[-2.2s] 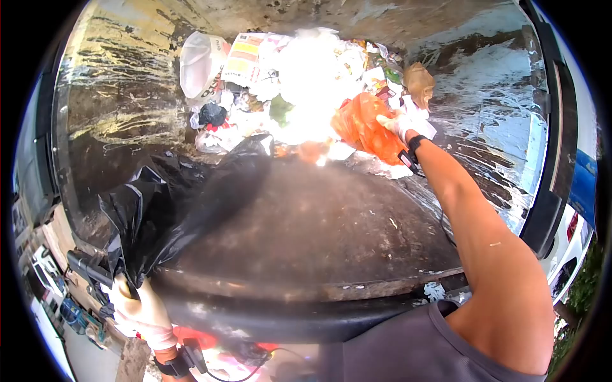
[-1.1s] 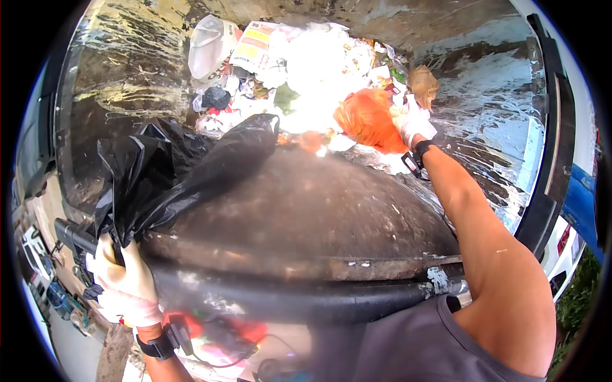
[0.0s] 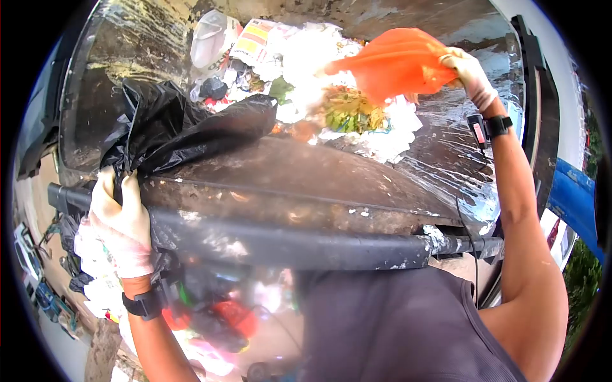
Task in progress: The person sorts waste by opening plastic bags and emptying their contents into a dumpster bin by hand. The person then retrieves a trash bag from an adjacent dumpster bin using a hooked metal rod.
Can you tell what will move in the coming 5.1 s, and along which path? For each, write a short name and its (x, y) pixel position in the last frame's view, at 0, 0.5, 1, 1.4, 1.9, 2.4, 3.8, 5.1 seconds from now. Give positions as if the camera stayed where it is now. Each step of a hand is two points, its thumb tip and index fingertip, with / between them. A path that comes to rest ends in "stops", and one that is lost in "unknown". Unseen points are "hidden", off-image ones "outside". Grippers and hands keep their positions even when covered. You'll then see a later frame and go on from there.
black plastic bag: (182, 129) (177, 130) (181, 127) (183, 128) (180, 124) (175, 141) outside outside
orange plastic bag: (397, 65) (415, 67) (410, 56) (397, 84) (374, 87) (383, 24) (237, 310) (329, 298)
left hand: (125, 177)/(119, 170) (122, 176)/(116, 172) (126, 174)/(116, 169) (125, 175)/(118, 172) (125, 174)/(118, 172) (122, 172)/(115, 170) outside (361, 371)/(362, 368)
right hand: (440, 63)/(437, 58) (449, 46)/(444, 43) (457, 48)/(453, 43) (436, 79)/(428, 73) (425, 68)/(419, 64) (490, 29)/(481, 14) outside (320, 336)/(320, 329)

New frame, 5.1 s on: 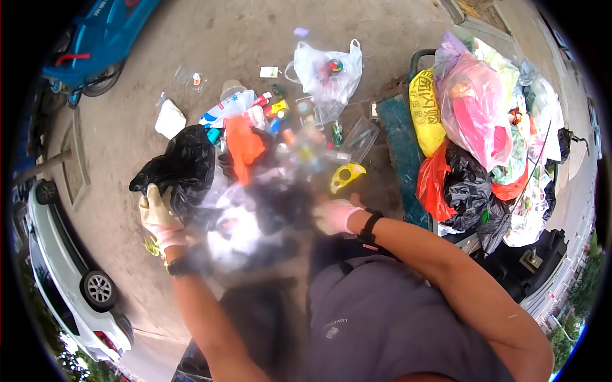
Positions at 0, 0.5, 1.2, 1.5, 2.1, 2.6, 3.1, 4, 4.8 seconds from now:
black plastic bag: (184, 167) (269, 47) (302, 11) (301, 2) (295, 43) (296, 44) (296, 44) (295, 55) (284, 69)
left hand: (151, 186)/(153, 185) (255, 69)/(256, 70) (284, 17)/(284, 20) outside (263, 64)/(270, 70) (256, 59)/(251, 71) (283, 82)/(277, 85) (287, 59)/(281, 60) (279, 70)/(273, 69)
right hand: (321, 221)/(321, 218) (365, 174)/(365, 173) (412, 113)/(417, 88) stops

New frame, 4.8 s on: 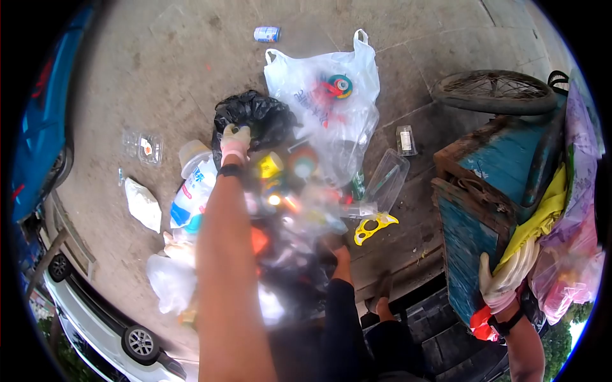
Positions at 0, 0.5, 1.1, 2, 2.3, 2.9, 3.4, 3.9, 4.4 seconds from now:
black plastic bag: (254, 119) (256, 133) stops
translucent pink plastic bag: (564, 277) (564, 277) (564, 277) (578, 283) (573, 266) (584, 293) hidden hidden hidden
round pink plastic basket: (567, 267) (567, 267) (567, 267) (567, 267) (567, 267) (569, 265) (581, 277) hidden hidden
left hand: (246, 128)/(236, 125) (229, 170)/(221, 165) (333, 342)/(325, 330) (565, 325)/(573, 310) (556, 326)/(570, 314) (561, 313)/(583, 296) unknown
right hand: (494, 254)/(519, 244) (494, 262)/(522, 251) (508, 312)/(525, 288) (506, 361)/(509, 356) (507, 362)/(510, 358) (553, 319)/(557, 307) (568, 318)/(579, 299) unknown

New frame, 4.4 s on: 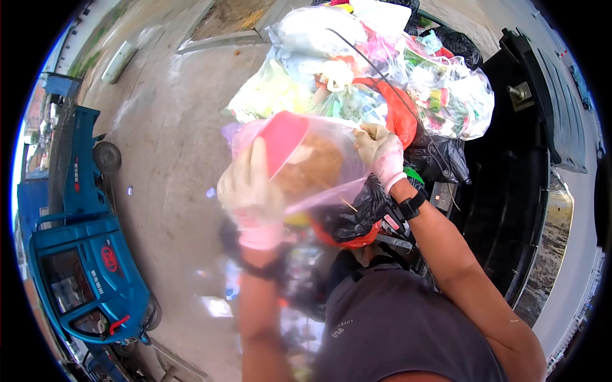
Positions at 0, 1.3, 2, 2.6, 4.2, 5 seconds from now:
translucent pink plastic bag: (306, 164) (287, 174) (266, 180) (266, 180) (266, 180) (292, 162)
round pink plastic basket: (277, 143) (170, 181) (198, 219) (193, 264) (254, 284) hidden
crumpled brown paper: (311, 167) (285, 158) (271, 145) (298, 131) (262, 170) (564, 186)
left hand: (259, 174)/(256, 139) (151, 234)/(126, 220) (193, 268)/(169, 252) (197, 302)/(181, 309) (253, 294)/(240, 300) (262, 182)/(229, 176)
right hand: (359, 133)/(359, 133) (310, 168)/(313, 161) (304, 157)/(303, 146) (330, 137)/(316, 131) (301, 179)/(302, 160) (546, 214)/(551, 201)

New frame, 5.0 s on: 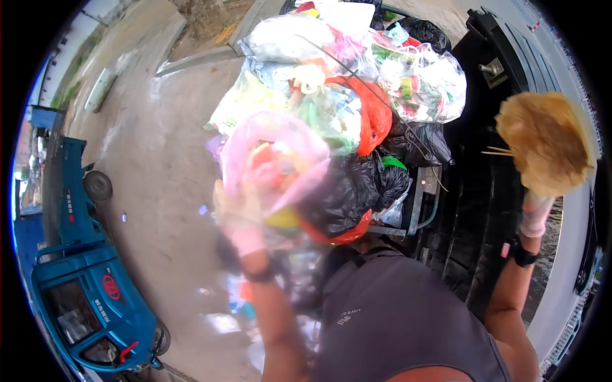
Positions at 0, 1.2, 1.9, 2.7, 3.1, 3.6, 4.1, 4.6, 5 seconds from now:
translucent pink plastic bag: (274, 162) (257, 178) (257, 169) (460, 201) (551, 266) (562, 280) (550, 264) (552, 229) (532, 213)
crumpled brown paper: (543, 143) hidden hidden hidden hidden hidden hidden hidden (512, 243)
left hand: (247, 185)/(217, 183) (200, 190)/(206, 193) (175, 179)/(183, 171) unknown
right hand: (531, 175)/(533, 161) (314, 147)/(314, 148) (342, 133)/(346, 142) (548, 198)/(566, 188) unknown

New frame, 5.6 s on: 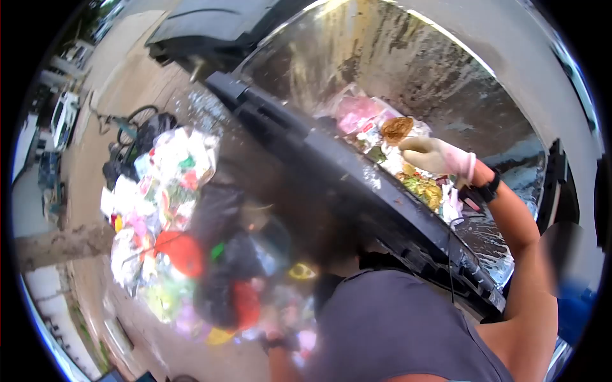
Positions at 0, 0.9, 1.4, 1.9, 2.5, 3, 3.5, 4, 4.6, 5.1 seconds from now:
filled black trash bag: (216, 298) (215, 298) (205, 307) (191, 301) (172, 257) (396, 198) (450, 145) (449, 137) (441, 156) (454, 153)
left hand: (271, 304)/(273, 305) (204, 310)/(199, 310) (199, 326)/(199, 324) (178, 323)/(170, 322) (151, 316)/(141, 303) (393, 243)/(390, 222) (494, 154)/(491, 153) (488, 141)/(482, 162) (471, 139)/(467, 154) (485, 130)/(461, 93)
right hand: (409, 155)/(403, 149) (222, 298)/(210, 287) (208, 324)/(193, 310) (188, 310)/(184, 309) (151, 305)/(146, 304) (396, 255)/(421, 197) (487, 149)/(500, 123) (475, 131)/(487, 106) (485, 140)/(483, 121) (500, 153)/(499, 128)

